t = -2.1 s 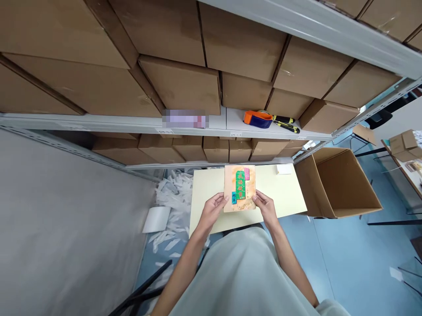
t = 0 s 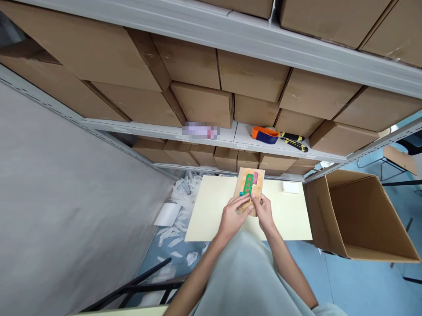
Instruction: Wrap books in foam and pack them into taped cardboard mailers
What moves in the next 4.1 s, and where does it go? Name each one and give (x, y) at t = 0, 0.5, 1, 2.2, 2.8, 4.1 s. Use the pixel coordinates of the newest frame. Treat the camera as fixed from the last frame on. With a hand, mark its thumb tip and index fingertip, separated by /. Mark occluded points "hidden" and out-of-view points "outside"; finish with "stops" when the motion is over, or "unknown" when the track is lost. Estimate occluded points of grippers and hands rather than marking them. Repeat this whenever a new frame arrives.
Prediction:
peach book with green title panel: (249, 188) (246, 195) (241, 187) (243, 186) (252, 200) (251, 195)
left hand: (250, 205)/(250, 197) (238, 199)/(238, 198) (235, 196)/(233, 195) (237, 196)/(237, 193) (238, 200)/(239, 197) (229, 186)/(235, 197)
right hand: (252, 194)/(248, 193) (254, 198)/(247, 194) (245, 201)/(245, 191) (246, 203)/(249, 188) (258, 200)/(253, 197) (257, 194)/(249, 197)

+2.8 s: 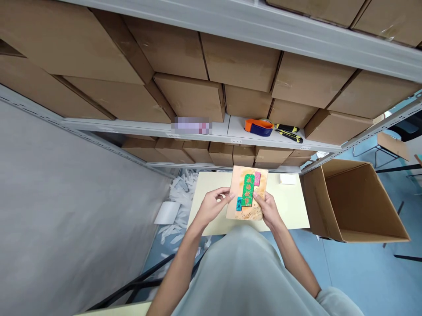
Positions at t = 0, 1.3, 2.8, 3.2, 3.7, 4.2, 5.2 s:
peach book with green title panel: (247, 193) (246, 188) (207, 185) stops
left hand: (234, 193)/(234, 191) (223, 181)/(230, 191) (198, 195)/(199, 186) (196, 205)/(198, 199) (192, 232)/(192, 225) (177, 241)/(177, 239) (199, 225)/(199, 225)
right hand: (253, 193)/(249, 190) (253, 187)/(244, 190) (214, 190)/(215, 188) (216, 196)/(218, 195) (206, 214)/(210, 214) (183, 215)/(188, 214) (202, 207)/(203, 207)

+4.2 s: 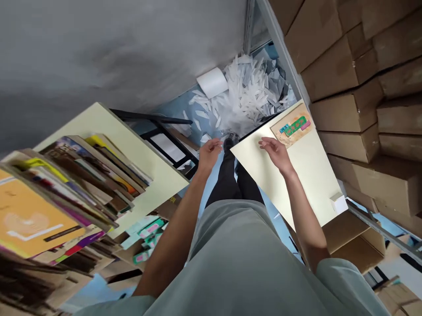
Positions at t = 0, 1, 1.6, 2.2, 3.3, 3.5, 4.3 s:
white foam sheet: (236, 112) (236, 112) (236, 112) (217, 106) (166, 65) (168, 64) outside
left hand: (222, 145)/(221, 140) (225, 131)/(225, 130) (230, 129)/(230, 127) (229, 126)/(229, 126) (206, 114)/(210, 115) (200, 120)/(206, 113) (289, 218)/(285, 212)
right hand: (261, 142)/(259, 139) (241, 121)/(242, 122) (243, 121)/(243, 122) (242, 121)/(244, 119) (211, 89)/(220, 99) (215, 97)/(223, 106) (351, 246)/(330, 219)

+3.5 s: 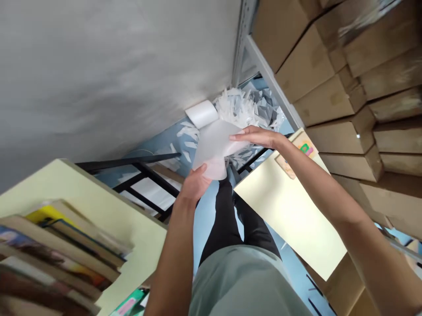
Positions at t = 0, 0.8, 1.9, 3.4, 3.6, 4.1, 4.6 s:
peach book with green title panel: (300, 153) (300, 153) (300, 153) hidden (328, 172) (357, 221) (316, 227)
white foam sheet: (219, 147) hidden (330, 224) (289, 204) stops
left hand: (206, 163)/(209, 152) (340, 279)/(329, 267) (295, 215)/(296, 204) unknown
right hand: (227, 140)/(232, 145) outside/(387, 269) (325, 225)/(319, 229) (286, 199)/(288, 197) (286, 199)/(289, 198) (317, 215)/(304, 211) (307, 227)/(304, 222)

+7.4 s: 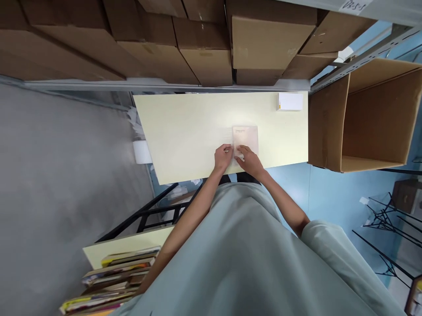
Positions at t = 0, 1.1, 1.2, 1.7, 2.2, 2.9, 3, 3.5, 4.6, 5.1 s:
white foam sheet: (236, 144) (242, 167) (242, 167) (242, 167) (242, 167) (233, 144) (234, 144) (232, 144) (237, 142) (240, 145)
yellow and black utility knife: outside outside outside outside (257, 119) (238, 142) (237, 138) (234, 135) (234, 149) (235, 160)
left hand: (234, 146)/(234, 147) (252, 21)/(259, 12) outside outside (256, 125)/(256, 125) (222, 134)/(224, 135) (222, 129)/(222, 132) stops
right hand: (237, 157)/(235, 149) (309, 4)/outside outside outside (262, 129)/(263, 119) (238, 147)/(240, 140) (235, 142)/(238, 136) (234, 138)/(235, 134) (237, 154)/(236, 149) (242, 168)/(238, 161)

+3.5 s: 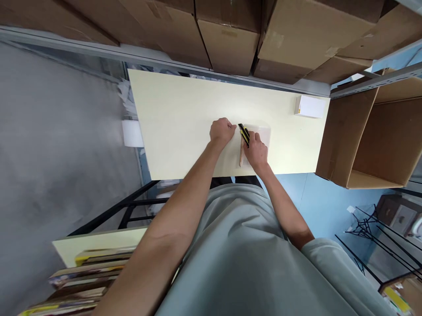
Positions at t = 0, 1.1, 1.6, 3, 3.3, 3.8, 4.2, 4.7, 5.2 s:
peach book with green title panel: (255, 144) (255, 144) (255, 144) (255, 144) (255, 144) (255, 144) (255, 144) (255, 148) (266, 153)
white foam sheet: (243, 147) (248, 144) (250, 147) (254, 154) (254, 154) (254, 154) (254, 154) (257, 149) (268, 155)
yellow and black utility knife: (245, 135) (242, 151) (242, 164) (380, 33) outside outside outside stops
left hand: (234, 126)/(231, 128) (234, 127)/(232, 128) (234, 126)/(231, 127) (364, 85)/(399, 61) outside (270, 91)/(275, 76) (240, 161)/(241, 155) (245, 161)/(242, 154) (244, 164)/(240, 151)
right hand: (245, 140)/(247, 135) (246, 158)/(245, 152) (250, 174)/(245, 164) (372, 71)/(377, 51) outside outside (277, 157)/(277, 154) (264, 148)/(266, 148) (269, 152)/(268, 152)

